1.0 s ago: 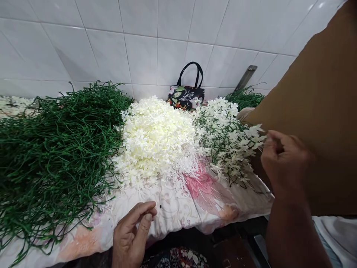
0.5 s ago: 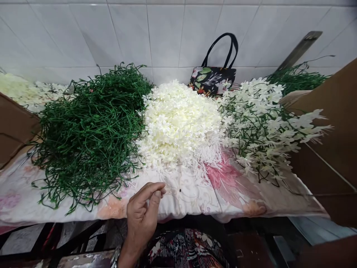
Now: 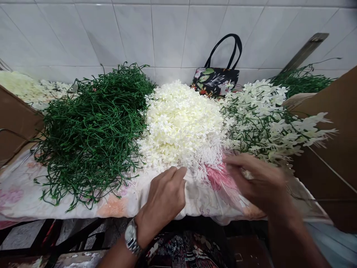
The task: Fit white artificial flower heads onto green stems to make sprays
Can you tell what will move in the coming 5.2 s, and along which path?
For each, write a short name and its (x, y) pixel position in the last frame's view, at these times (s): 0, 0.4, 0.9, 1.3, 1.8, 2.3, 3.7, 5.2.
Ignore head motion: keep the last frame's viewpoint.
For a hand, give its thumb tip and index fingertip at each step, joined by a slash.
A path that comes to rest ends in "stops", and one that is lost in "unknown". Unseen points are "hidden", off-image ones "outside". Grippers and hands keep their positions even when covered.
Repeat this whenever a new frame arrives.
small white flower head: hidden hidden (169, 182) (167, 185) (162, 186) (167, 193) (173, 195) (182, 190)
thin white flower stamen: hidden hidden hidden (187, 177) (183, 181) (171, 191) hidden hidden
left hand: (180, 179)/(187, 174) (178, 174)/(184, 178) (167, 183)/(172, 184) (165, 186)/(170, 186) (162, 186)/(160, 185) (167, 193)/(171, 192) (170, 194)/(176, 194) (121, 167)/(122, 168)
right hand: (225, 169)/(220, 166) (211, 171)/(201, 176) (197, 174)/(194, 179) (194, 176)/(190, 180) (189, 180)/(186, 187) (177, 190)/(173, 199) (178, 193)/(176, 198) (185, 190)/(181, 190)

